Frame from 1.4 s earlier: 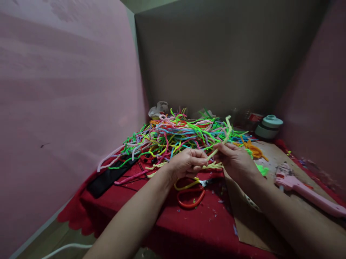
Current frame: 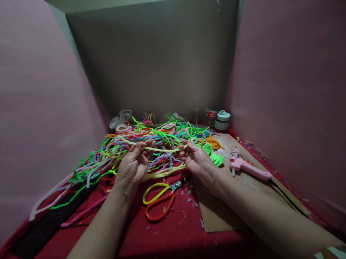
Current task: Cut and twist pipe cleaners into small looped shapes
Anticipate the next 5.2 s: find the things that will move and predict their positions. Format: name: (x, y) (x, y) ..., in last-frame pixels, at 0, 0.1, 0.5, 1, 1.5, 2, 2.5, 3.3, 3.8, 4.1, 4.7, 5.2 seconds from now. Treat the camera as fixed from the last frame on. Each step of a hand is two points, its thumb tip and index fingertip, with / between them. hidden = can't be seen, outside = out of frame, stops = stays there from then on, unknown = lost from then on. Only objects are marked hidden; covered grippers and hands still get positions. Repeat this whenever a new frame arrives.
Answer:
pale yellow pipe cleaner: (161, 150) (161, 149) (165, 152) (165, 155) (169, 154) (172, 155) (165, 153) (163, 152) (160, 144) (160, 141) (161, 140) (165, 140)
left hand: (141, 142)/(143, 145) (135, 143)/(138, 143) (135, 143)/(137, 147) (141, 144)/(145, 142) (162, 141)/(164, 142) (174, 139)/(170, 142) (162, 139)/(159, 142) (159, 137)/(155, 143) (171, 147)/(170, 150) (172, 148)/(172, 152) (171, 149)/(172, 149) (173, 150)/(173, 148)
right hand: (187, 141)/(184, 142) (187, 140)/(186, 141) (188, 137)/(188, 139) (172, 153)/(171, 151) (175, 149)/(172, 146) (172, 158)/(178, 165) (167, 162)/(173, 169) (169, 161)/(168, 166) (173, 156)/(169, 161) (172, 160)/(171, 161) (171, 160)/(168, 164) (168, 161)/(169, 165)

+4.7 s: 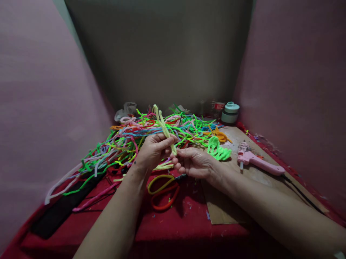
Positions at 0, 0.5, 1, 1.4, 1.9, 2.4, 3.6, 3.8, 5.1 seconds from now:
pale yellow pipe cleaner: (165, 131) (169, 131) (169, 137) (173, 137) (177, 138) (172, 144) (172, 137) (174, 136) (176, 147)
left hand: (175, 139)/(177, 140) (178, 141)/(178, 139) (175, 138)/(168, 145) (180, 141)/(174, 147) (177, 142)/(179, 144) (177, 152)/(174, 155) (176, 141)/(171, 148) (175, 140)/(172, 144) (174, 144)/(173, 147)
right hand: (175, 151)/(173, 155) (173, 152)/(174, 156) (176, 150)/(177, 152) (179, 148)/(180, 152) (181, 146)/(182, 147) (179, 151)/(179, 156) (177, 145)/(176, 152) (176, 145)/(179, 152) (175, 150)/(181, 159)

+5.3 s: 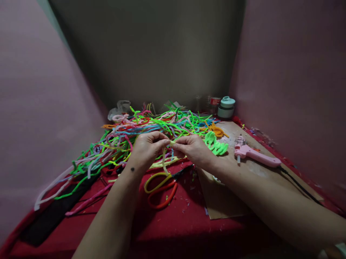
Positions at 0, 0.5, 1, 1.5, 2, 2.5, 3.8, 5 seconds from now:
pale yellow pipe cleaner: (171, 144) (172, 144) (172, 144) (170, 146) (171, 152) (176, 141) (186, 143) (183, 148)
left hand: (171, 141)/(169, 145) (172, 140)/(171, 143) (173, 137)/(170, 141) (170, 136)/(169, 144) (169, 137)/(163, 146) (177, 139)/(174, 143) (184, 147)/(187, 151) (178, 152)/(180, 154)
right hand: (170, 144)/(175, 154) (169, 149)/(173, 155) (170, 147)/(173, 157) (168, 148)/(170, 157) (169, 146)/(171, 152) (174, 142)/(181, 148) (185, 134)/(190, 137) (185, 152)/(189, 152)

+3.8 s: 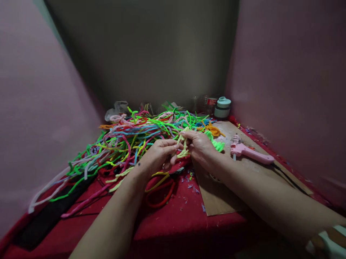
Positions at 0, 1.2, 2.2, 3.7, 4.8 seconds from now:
left hand: (181, 147)/(184, 150) (176, 151)/(178, 153) (178, 158)/(183, 155) (181, 149)/(178, 149) (185, 156)/(185, 154)
right hand: (182, 134)/(187, 136) (182, 152)/(186, 151) (180, 148)/(185, 150) (180, 143)/(182, 145) (180, 141)/(183, 143)

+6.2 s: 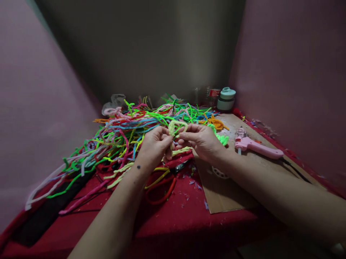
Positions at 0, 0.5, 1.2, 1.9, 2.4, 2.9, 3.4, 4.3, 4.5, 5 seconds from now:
pale yellow pipe cleaner: (175, 129) (178, 130) (177, 130) (182, 131) (183, 134) (176, 138) (178, 139) (177, 141) (176, 138) (177, 138)
left hand: (176, 139)/(172, 139) (180, 142)/(177, 139) (176, 139)/(175, 138) (179, 139)/(181, 134) (177, 140)/(177, 145) (176, 138)/(176, 137) (178, 137)/(178, 140) (178, 137)/(176, 139) (180, 139)/(177, 142) (180, 138)/(176, 142)
right hand: (179, 135)/(183, 134) (180, 136)/(184, 137) (181, 135)/(182, 146) (180, 131)/(184, 143) (178, 135)/(184, 138) (175, 142)/(179, 150) (178, 146)/(183, 153) (179, 145)/(185, 153) (180, 144)/(184, 153) (179, 144)/(181, 149)

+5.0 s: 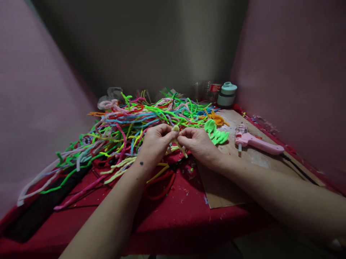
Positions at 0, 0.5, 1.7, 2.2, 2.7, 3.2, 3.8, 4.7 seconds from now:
pale yellow pipe cleaner: (176, 132) (177, 134) (177, 135) (176, 140) (175, 140) (181, 131) (188, 123) (180, 131)
left hand: (180, 133)/(176, 137) (176, 136)/(175, 140) (180, 134)/(177, 136) (178, 132)/(173, 136) (178, 130)/(172, 135) (181, 136)/(177, 139) (192, 136)/(185, 139) (178, 130)/(177, 135)
right hand: (178, 139)/(181, 144) (180, 140)/(180, 143) (174, 143)/(178, 145) (176, 147)/(183, 150) (172, 144)/(182, 148) (178, 135)/(188, 140) (183, 126)/(185, 129) (182, 133)/(185, 136)

